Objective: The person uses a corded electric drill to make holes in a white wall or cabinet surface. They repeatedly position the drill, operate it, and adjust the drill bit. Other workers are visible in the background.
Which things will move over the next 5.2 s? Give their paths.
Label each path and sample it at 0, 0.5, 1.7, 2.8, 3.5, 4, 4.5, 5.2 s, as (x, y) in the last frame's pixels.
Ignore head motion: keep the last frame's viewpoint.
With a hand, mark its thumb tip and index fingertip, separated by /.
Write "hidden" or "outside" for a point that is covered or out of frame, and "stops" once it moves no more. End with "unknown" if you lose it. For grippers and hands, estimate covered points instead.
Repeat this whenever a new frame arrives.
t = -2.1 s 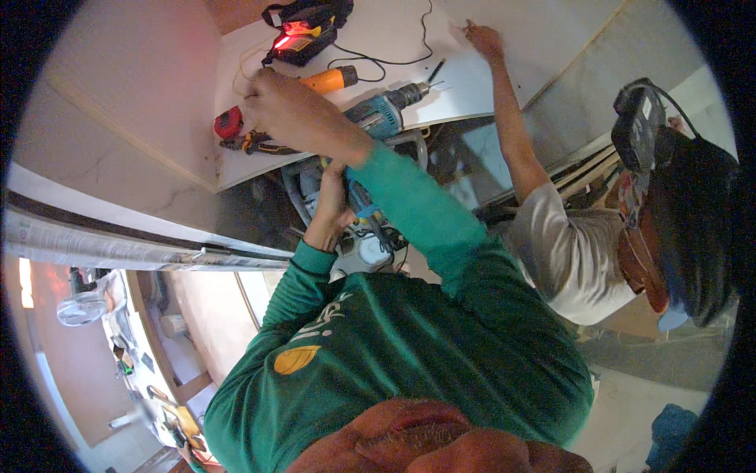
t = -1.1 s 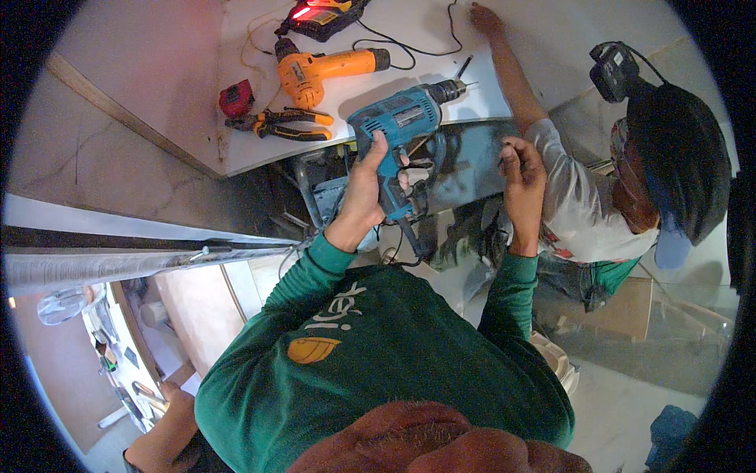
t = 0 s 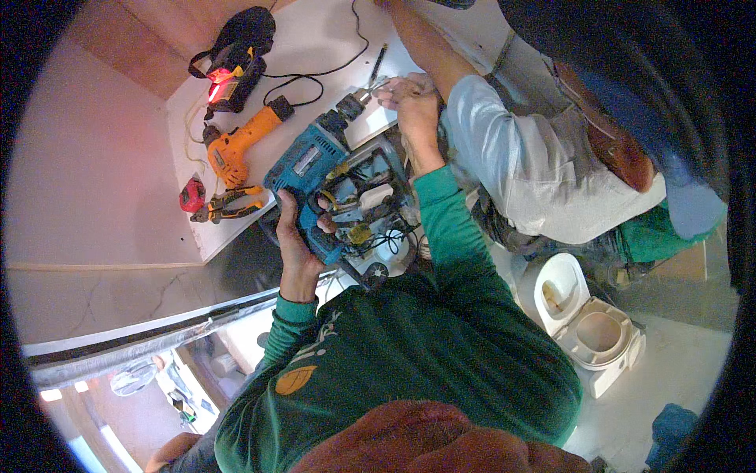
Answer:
teal corded electric drill: (307, 163) (308, 162) (307, 162) (320, 185) (447, 313) (432, 371) (392, 374) (374, 370)
thin silver drill bit: (378, 88) (375, 87) (375, 87) (328, 90) (401, 186) hidden hidden hidden
short dark metal bit: (385, 91) (383, 92) (381, 94) (381, 70) stops
left hand: (279, 191)/(312, 190) (279, 193)/(312, 189) (281, 193)/(312, 187) (354, 231)/(327, 208) (364, 271)/(409, 246) (412, 324)/(431, 324) (356, 326)/(380, 322) (335, 326)/(358, 321)
right hand: (394, 81)/(402, 77) (391, 82)/(394, 79) (389, 81)/(386, 82) (306, 238)/(342, 182) (472, 351)/(441, 293) (463, 374)/(462, 346) (478, 358)/(478, 341) (435, 324)/(428, 316)

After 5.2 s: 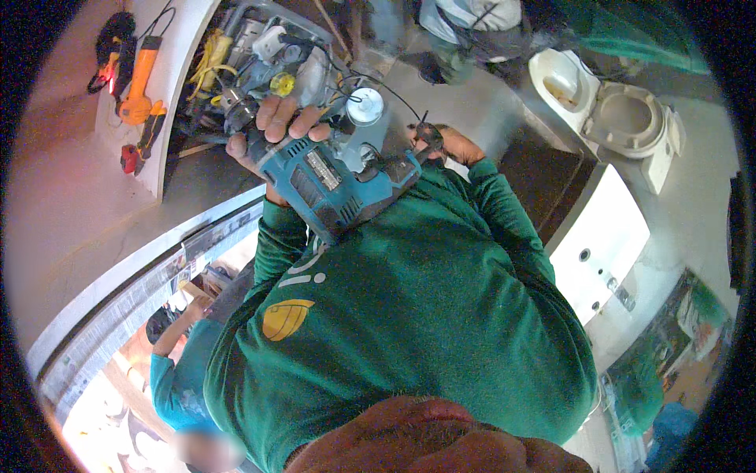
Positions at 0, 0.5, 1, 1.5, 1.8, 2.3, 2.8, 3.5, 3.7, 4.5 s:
teal corded electric drill: (317, 186) (312, 169) (305, 175) (408, 157) (411, 165) (381, 204) (382, 181) (408, 184) (412, 176) (479, 162)
chuck key with long black handle: hidden hidden hidden hidden (442, 63) (421, 69) (385, 71) (414, 35) (428, 38) (521, 17)
thin silver drill bit: hidden hidden hidden (269, 74) (275, 73) (257, 112) (267, 63) (301, 31) (303, 29) outside
left hand: (230, 149)/(257, 132) (253, 130)/(282, 118) (258, 132)/(289, 124) (336, 107)/(365, 93) (353, 115)/(386, 103) (306, 164)/(339, 147) (330, 129)/(369, 120) (342, 100)/(405, 96) (334, 94)/(394, 78) (481, 68)/(495, 88)
right hand: (419, 137)/(413, 136) (391, 140)/(387, 138) (397, 62)/(396, 69) (429, 56)/(428, 63) (428, 70)/(427, 68) (399, 87)/(407, 60) (365, 76)/(345, 65) (405, 46)/(408, 44) (417, 41)/(415, 39) (517, 16)/(511, 25)

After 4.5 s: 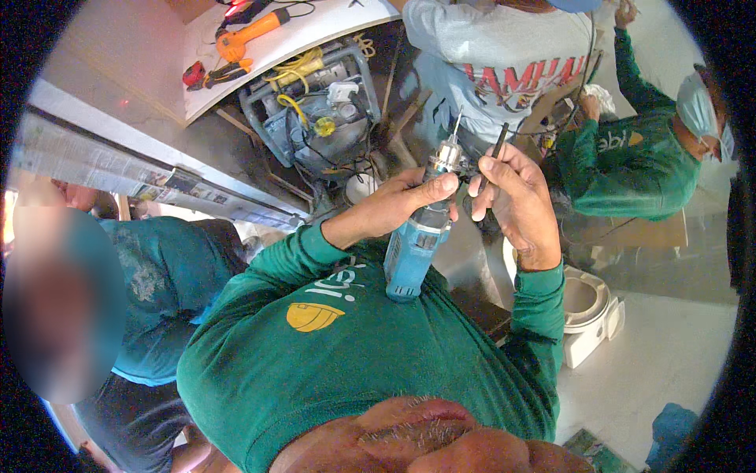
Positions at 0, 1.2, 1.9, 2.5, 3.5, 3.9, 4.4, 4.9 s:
teal corded electric drill: (418, 240) (420, 245) (423, 246) (426, 258) (431, 257) (430, 255) (425, 245) (408, 231)
chuck key with long black handle: (491, 160) (500, 173) (506, 175) (513, 190) (513, 164) (501, 147) (486, 128) (471, 110)
thin silver drill bit: (457, 124) (467, 127) (467, 136) (480, 148) (484, 152) (469, 140) (449, 126) (430, 114)
left hand: (450, 178)/(455, 202) (462, 182)/(468, 209) (441, 175)/(466, 190) (458, 199)/(470, 195) (475, 225)/(477, 196) (451, 182)/(480, 196) (446, 177)/(465, 184) (403, 152)/(438, 164)
right hand: (488, 157)/(484, 164) (488, 167)/(491, 168) (495, 174)/(493, 181) (504, 189)/(502, 197) (496, 173)/(506, 175) (491, 189)/(488, 172) (502, 190)/(507, 171) (452, 116)/(438, 118)

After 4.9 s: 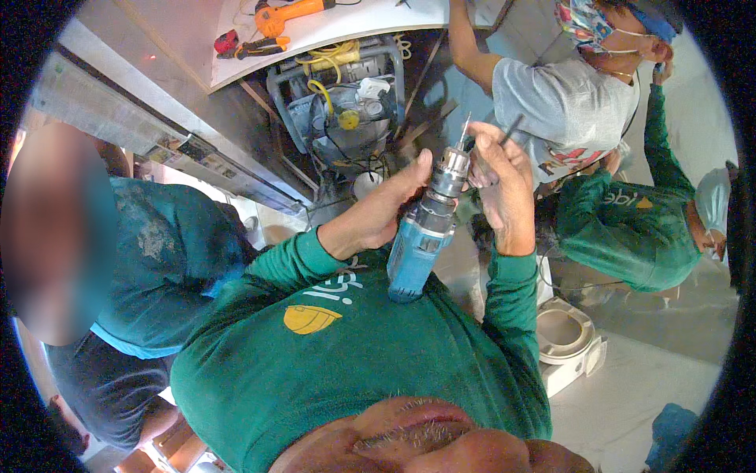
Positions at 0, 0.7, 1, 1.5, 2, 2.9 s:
chuck key with long black handle: (506, 135) (496, 118) (496, 127) (494, 124) stops
thin silver drill bit: (464, 130) (461, 130) (468, 126) (463, 122) (462, 116) (461, 114)
left hand: (432, 163)/(461, 180) (425, 166)/(453, 183) (425, 169)/(451, 186) (430, 174)/(449, 180) (428, 171)/(448, 174) (422, 165)/(448, 166)
right hand: (487, 138)/(472, 136) (472, 117)/(459, 122) (472, 123)/(462, 132) (464, 121)/(461, 130) (464, 117)/(456, 124) (467, 115)/(455, 122)

